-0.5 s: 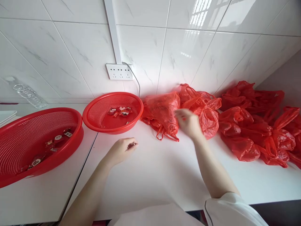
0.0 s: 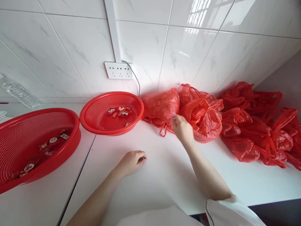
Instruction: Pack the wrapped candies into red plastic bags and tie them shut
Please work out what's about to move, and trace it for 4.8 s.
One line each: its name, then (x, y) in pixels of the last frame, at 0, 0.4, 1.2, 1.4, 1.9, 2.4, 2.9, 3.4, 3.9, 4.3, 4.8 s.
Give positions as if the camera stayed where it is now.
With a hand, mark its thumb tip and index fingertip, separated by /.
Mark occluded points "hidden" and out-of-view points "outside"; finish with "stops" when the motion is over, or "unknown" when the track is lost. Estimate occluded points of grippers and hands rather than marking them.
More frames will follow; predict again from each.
red plastic bag: hidden hidden (136, 138) (138, 141) (139, 138) (144, 145) (145, 148) (143, 150) (133, 154) (137, 153) (138, 155)
left hand: (145, 159)/(145, 163) (144, 157)/(144, 161) (138, 147)/(139, 142) (126, 139)/(130, 139) (121, 144)/(125, 136) (131, 144)/(135, 138) (158, 187)/(165, 180) (136, 153)/(131, 149) (108, 151)/(109, 146) (139, 168)/(143, 168) (130, 162)/(127, 154)
right hand: (173, 120)/(173, 117) (216, 111)/(215, 109) (142, 150)/(144, 135) (149, 139)/(150, 141) (171, 143)/(176, 148) (152, 146)/(147, 153) (151, 150)/(146, 139) (156, 155)/(154, 145) (150, 156)/(148, 145) (145, 148)/(144, 150) (144, 161)/(144, 153)

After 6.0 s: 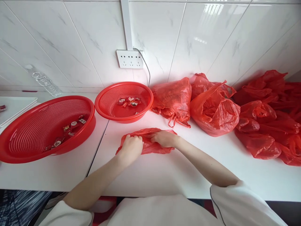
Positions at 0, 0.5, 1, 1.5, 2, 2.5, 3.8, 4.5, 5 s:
red plastic colander basket: (124, 102) (124, 102) (124, 102) (124, 102) (124, 102) (126, 94) (121, 86) (142, 90) (136, 86)
red plastic bag: (147, 141) (144, 139) (143, 145) (145, 142) (144, 140) (135, 135) stops
small wrapped candies: (129, 102) (129, 102) (129, 102) (129, 102) (129, 102) (129, 102) (143, 112) (141, 118) (146, 113)
left hand: (140, 144)/(139, 146) (129, 146)/(132, 136) (137, 152)/(148, 140) (140, 152)/(145, 138) (119, 114)/(133, 124) (128, 123)/(128, 124) (124, 123)/(127, 119) (135, 129)/(138, 123) (130, 126)/(133, 122)
right hand: (161, 141)/(154, 145) (160, 143)/(154, 136) (151, 139)/(147, 138) (155, 148)/(148, 140) (149, 136)/(146, 128) (157, 117)/(154, 115) (154, 115)/(149, 113) (147, 124)/(144, 117) (150, 115)/(147, 114)

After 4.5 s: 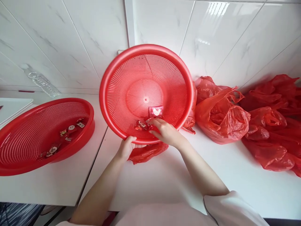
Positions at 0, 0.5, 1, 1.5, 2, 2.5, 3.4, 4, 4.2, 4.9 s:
red plastic colander basket: (146, 94) (139, 89) (115, 85) (152, 91) (122, 86) (141, 90) (149, 87) (127, 85) (135, 86) (132, 86)
pink wrapped candy packet: (156, 112) (156, 112) (156, 112) (156, 112) (156, 112) (156, 112) (152, 114) (140, 115) stops
small wrapped candies: (145, 125) (150, 121) (143, 148) stops
left hand: (138, 136)/(141, 130) (132, 133)/(135, 128) (123, 129)/(124, 121) (137, 137)/(141, 129) (126, 130)/(127, 121) (132, 134)/(136, 125) (134, 136)/(137, 127) (128, 132)/(128, 121) (130, 133)/(133, 125) (128, 133)/(131, 126)
right hand: (151, 131)/(147, 123) (155, 122)/(151, 120) (151, 134)/(146, 130) (143, 145)/(138, 133) (151, 133)/(143, 132) (146, 142)/(140, 131) (154, 126)/(150, 116) (150, 136)/(145, 133) (150, 129)/(146, 125) (147, 132)/(143, 127)

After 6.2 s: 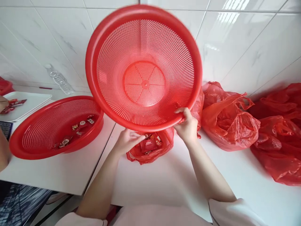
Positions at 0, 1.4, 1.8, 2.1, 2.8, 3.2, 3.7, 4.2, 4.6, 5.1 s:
red plastic colander basket: (143, 70) (45, 177) (47, 157) (51, 138) (54, 135) stops
red plastic colander basket: (57, 127) (132, 106) (133, 106) (132, 106) (133, 104) stops
red plastic bag: (150, 146) (150, 146) (150, 146) (150, 146) (150, 144) (154, 145) (163, 140) (155, 143) (154, 142) (163, 141)
left hand: (143, 136)/(141, 127) (138, 132)/(133, 119) (138, 133)/(135, 118) (137, 132)/(134, 117) (132, 155)/(126, 163) (115, 128)/(115, 133) (152, 123)/(144, 93) (158, 116)/(162, 124) (156, 130)/(160, 129) (154, 123)/(160, 126)
right hand: (170, 120)/(175, 114) (114, 174)/(112, 157) (81, 169)/(96, 151) (90, 156)/(90, 131) (170, 125)/(171, 115) (191, 110)/(189, 111) (193, 112)/(191, 109) (169, 123)/(167, 120) (164, 145)/(168, 145) (166, 120)/(160, 105)

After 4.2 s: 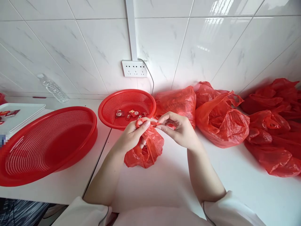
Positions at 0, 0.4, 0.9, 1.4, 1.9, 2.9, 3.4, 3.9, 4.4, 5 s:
red plastic bag: (145, 148) (144, 147) (152, 145) (151, 149) (150, 145) (163, 142) (167, 146) outside hidden hidden
left hand: (150, 120)/(154, 127) (149, 134)/(152, 132) (147, 127)/(152, 129) (148, 124)/(151, 122) (153, 130)/(160, 127) (141, 125)/(136, 132) (140, 124)/(140, 122) (140, 124)/(140, 121) (142, 126)/(142, 124) (139, 130)/(141, 125)
right hand: (160, 126)/(158, 124) (156, 148)/(160, 148) (158, 123)/(151, 109) (152, 136)/(150, 133) (159, 129)/(166, 128) (188, 123)/(189, 126) (174, 147)/(164, 141) outside (271, 109)/(277, 102) (231, 111)/(228, 109)

